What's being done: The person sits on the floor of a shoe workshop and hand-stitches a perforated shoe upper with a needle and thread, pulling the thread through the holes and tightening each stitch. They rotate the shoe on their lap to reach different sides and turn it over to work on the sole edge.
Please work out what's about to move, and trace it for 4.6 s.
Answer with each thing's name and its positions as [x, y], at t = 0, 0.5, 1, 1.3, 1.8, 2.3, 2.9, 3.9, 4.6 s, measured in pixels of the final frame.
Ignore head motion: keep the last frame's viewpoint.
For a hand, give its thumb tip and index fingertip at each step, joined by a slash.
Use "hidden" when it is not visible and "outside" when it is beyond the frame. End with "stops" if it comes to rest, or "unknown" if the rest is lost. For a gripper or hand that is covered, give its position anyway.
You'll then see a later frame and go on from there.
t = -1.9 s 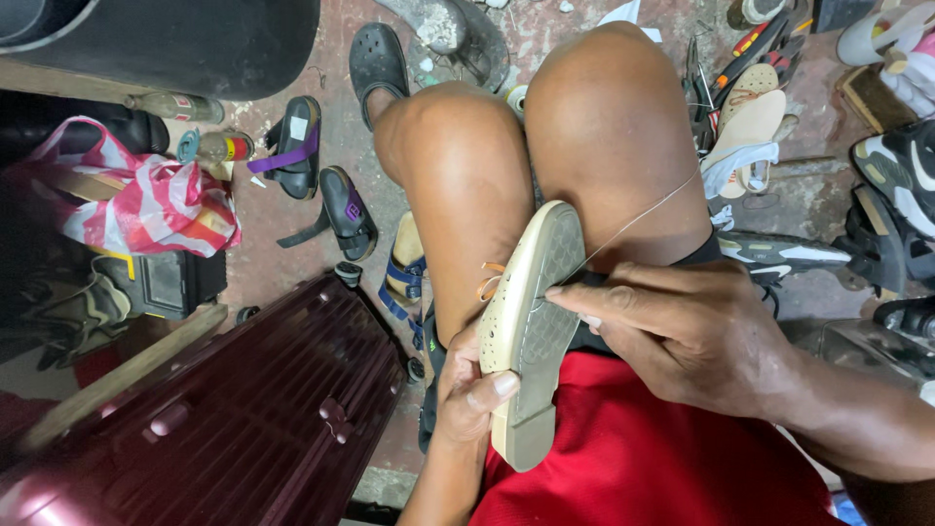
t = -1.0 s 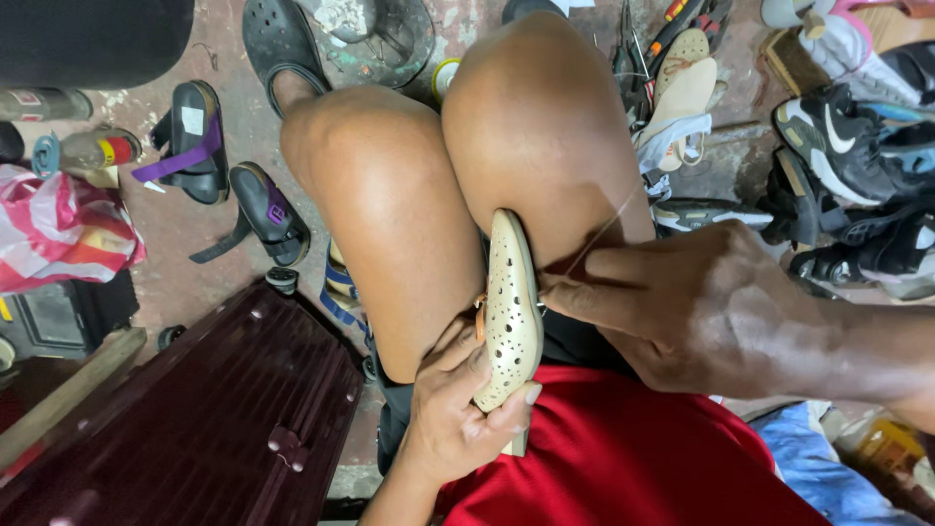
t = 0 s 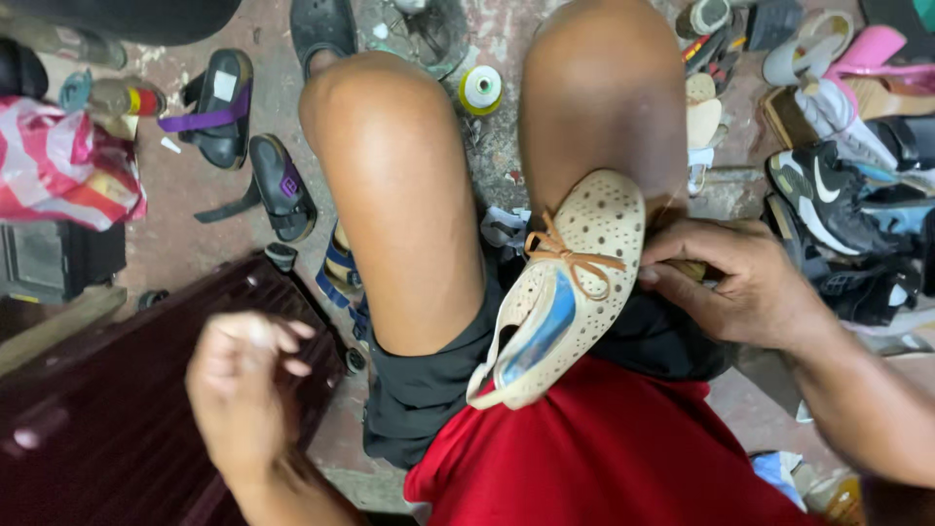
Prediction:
cream perforated shoe with brown bow: [567, 289] [595, 284] [609, 287] [613, 288] [601, 284] [589, 286] [579, 284] [619, 197] [619, 197]
stitching awl with yellowish handle: [687, 269] [707, 265] [727, 271] [728, 269] [723, 284] [639, 279] hidden hidden hidden
white stitching thread: [593, 197] [527, 212] [452, 228] [517, 228] [600, 228] [660, 228] [653, 213] [610, 260] [633, 295]
left hand: [270, 321]/[276, 324] [536, 279]/[538, 263] [381, 296]/[364, 243] [569, 291]/[554, 242] [510, 308]/[526, 313] [552, 291]/[572, 283] [541, 303]/[559, 287] [617, 315]/[603, 278] [603, 308]/[639, 226]
right hand: [646, 277]/[641, 261] [671, 270]/[670, 261] [690, 276]/[687, 267] [690, 276]/[687, 266] [669, 288]/[650, 272] [665, 299]/[645, 281] [646, 299]/[638, 277] [658, 288]/[734, 262] [655, 318]/[658, 304]

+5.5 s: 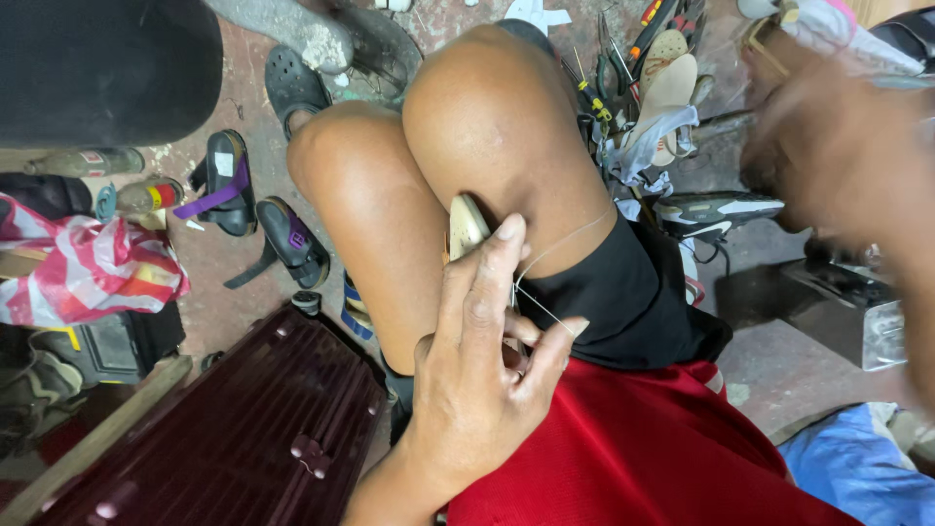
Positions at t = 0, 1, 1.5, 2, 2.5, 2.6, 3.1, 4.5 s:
cream perforated shoe with brown bow: [466, 237] [424, 305] [406, 298] [433, 290] [437, 276] [439, 276] [459, 285] [438, 323]
stitching awl with yellowish handle: hidden [563, 260] [509, 263] [537, 274] [502, 269] hidden hidden hidden
white stitching thread: [529, 289] [454, 305] [426, 327] [399, 283] [395, 300] [402, 326] [536, 252] [500, 278]
left hand: [574, 326]/[507, 220] [430, 312]/[421, 307] [370, 360]/[362, 396] [433, 309]/[419, 292] [397, 310]/[401, 322] [366, 335]/[399, 337] [442, 315]/[428, 299] [447, 381]/[451, 293]
right hand: [736, 160]/[710, 122] [517, 307]/[520, 206] [469, 301]/[469, 213] [521, 327]/[510, 186] [477, 322]/[493, 249] [478, 324]/[495, 262] [579, 206]/[580, 225] [568, 221]/[542, 191]

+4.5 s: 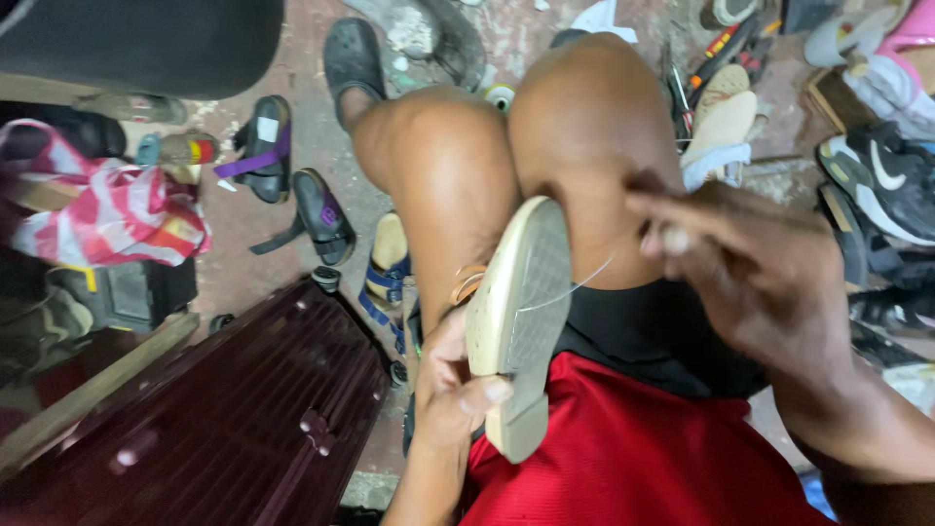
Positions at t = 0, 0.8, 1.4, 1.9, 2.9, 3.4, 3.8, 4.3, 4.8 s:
cream perforated shoe with brown bow: [517, 324] [528, 333] [554, 310] [558, 298] [602, 304] [629, 299] [632, 302] [610, 307] [605, 309]
stitching awl with yellowish handle: hidden [553, 295] [601, 285] [594, 276] [735, 281] [764, 260] [763, 273] [761, 304] [718, 298]
white stitching thread: [573, 288] [643, 216] [643, 216] [643, 216] [458, 314] [532, 330] [509, 377] [548, 338] [532, 290]
left hand: [504, 382]/[510, 295] [505, 380]/[531, 300] [578, 370]/[564, 318] [573, 361]/[568, 313] [363, 352]/[362, 350] [554, 346]/[531, 278] [467, 400]/[465, 393] [557, 349]/[553, 320] [517, 343]/[531, 343]
right hand: [670, 243]/[644, 209] [608, 314]/[565, 282] [666, 305]/[611, 272] [653, 299]/[603, 263] [695, 288]/[680, 273] [728, 274]/[728, 262] [734, 288]/[721, 276] [699, 307]/[677, 290] [698, 309]/[673, 292]

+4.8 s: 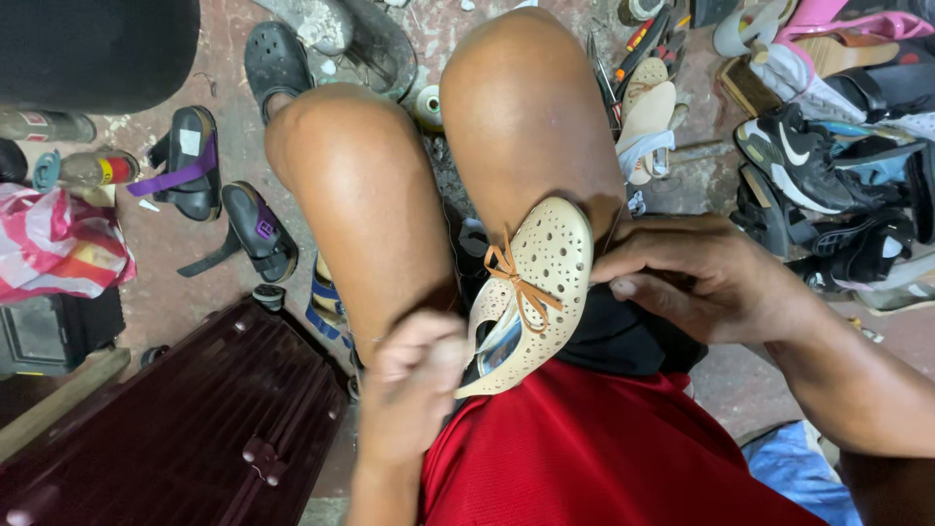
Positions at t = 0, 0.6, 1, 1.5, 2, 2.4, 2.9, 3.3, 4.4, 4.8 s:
cream perforated shoe with brown bow: [532, 298] [527, 304] [526, 307] [519, 308] [514, 306] [508, 302] [515, 246] stops
stitching awl with yellowish handle: [631, 276] [585, 274] [583, 270] [582, 266] [581, 262] [645, 219] hidden hidden hidden hidden
white stitching thread: [456, 285] [393, 335] [394, 336] [386, 335] [380, 333] [592, 258] [584, 256] [587, 297] [468, 323] [613, 249]
left hand: [449, 340]/[463, 339] [510, 310]/[526, 297] [520, 321]/[530, 308] [505, 325]/[519, 318] [493, 320]/[504, 310] [466, 326]/[477, 304] [603, 303]/[612, 279] [595, 335]/[607, 303] [609, 338]/[606, 240] [601, 343]/[578, 233]
right hand: [616, 289]/[591, 275] [632, 301]/[572, 282] [649, 311]/[577, 275] [580, 304]/[604, 281] [570, 297]/[634, 250] [634, 235]/[682, 211] [623, 316]/[671, 273] [627, 310]/[632, 295] [602, 299]/[601, 289] [800, 135]/[799, 110]

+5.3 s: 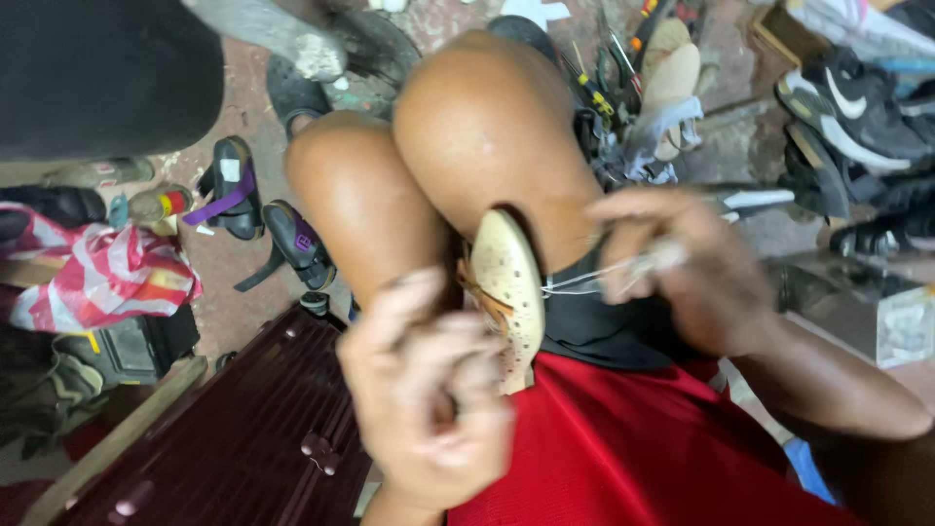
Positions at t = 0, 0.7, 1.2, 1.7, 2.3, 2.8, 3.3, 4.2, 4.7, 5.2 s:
cream perforated shoe with brown bow: [505, 298] [473, 313] [474, 301] [487, 303] [497, 303] [495, 308] [501, 303] [492, 299] [451, 352] [462, 363]
stitching awl with yellowish handle: hidden [588, 263] [564, 266] [570, 271] [618, 272] hidden hidden hidden hidden [490, 321]
white stitching thread: [581, 279] [449, 359] [430, 361] [529, 314] [541, 297] [567, 302] [542, 223] [511, 236] [553, 231] [553, 231]
left hand: [484, 343]/[461, 283] [443, 375]/[436, 369] [368, 376]/[363, 411] [451, 342]/[429, 309] [480, 325]/[463, 363] [478, 347]/[466, 341] [505, 327]/[483, 352] [526, 376]/[516, 337] [417, 412]/[468, 281] [432, 423]/[482, 318]
right hand: [646, 263]/[610, 223] [544, 305]/[525, 197] [521, 309]/[502, 211] [533, 317]/[518, 211] [565, 347]/[544, 207] [554, 303]/[570, 293] [574, 260]/[578, 279] [543, 233]/[551, 229] [711, 163]/[682, 177] [548, 329]/[501, 314]

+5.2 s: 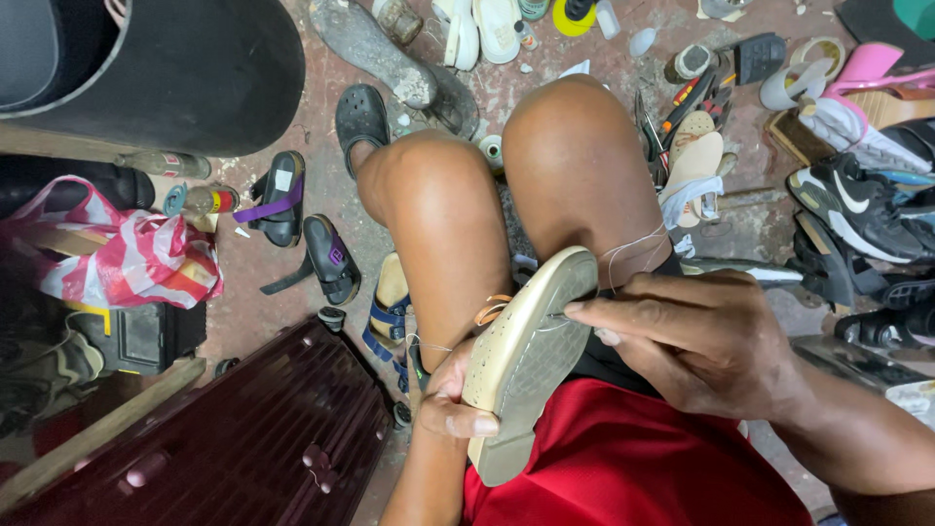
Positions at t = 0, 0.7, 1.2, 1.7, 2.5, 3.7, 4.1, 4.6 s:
cream perforated shoe with brown bow: [526, 359] [534, 355] [538, 333] [570, 315] [569, 308] [582, 332] stops
stitching awl with yellowish handle: [567, 316] [583, 315] [598, 289] [622, 283] hidden [730, 301] [640, 302] hidden
white stitching thread: [628, 248] [628, 248] [628, 248] [628, 248] [628, 248] [477, 338] [463, 335] [469, 333]
left hand: [478, 424]/[535, 331] [487, 428]/[544, 329] [535, 408]/[548, 339] [570, 393]/[579, 346] [574, 377]/[584, 326] [443, 402]/[449, 397] [559, 347]/[580, 334] [566, 345]/[583, 331]
right hand: [618, 331]/[583, 306] [622, 325]/[595, 302] [654, 308]/[614, 283] [668, 305]/[629, 274] [632, 283]/[622, 280] [690, 314]/[658, 299] [672, 325]/[645, 306] [697, 329]/[636, 308]

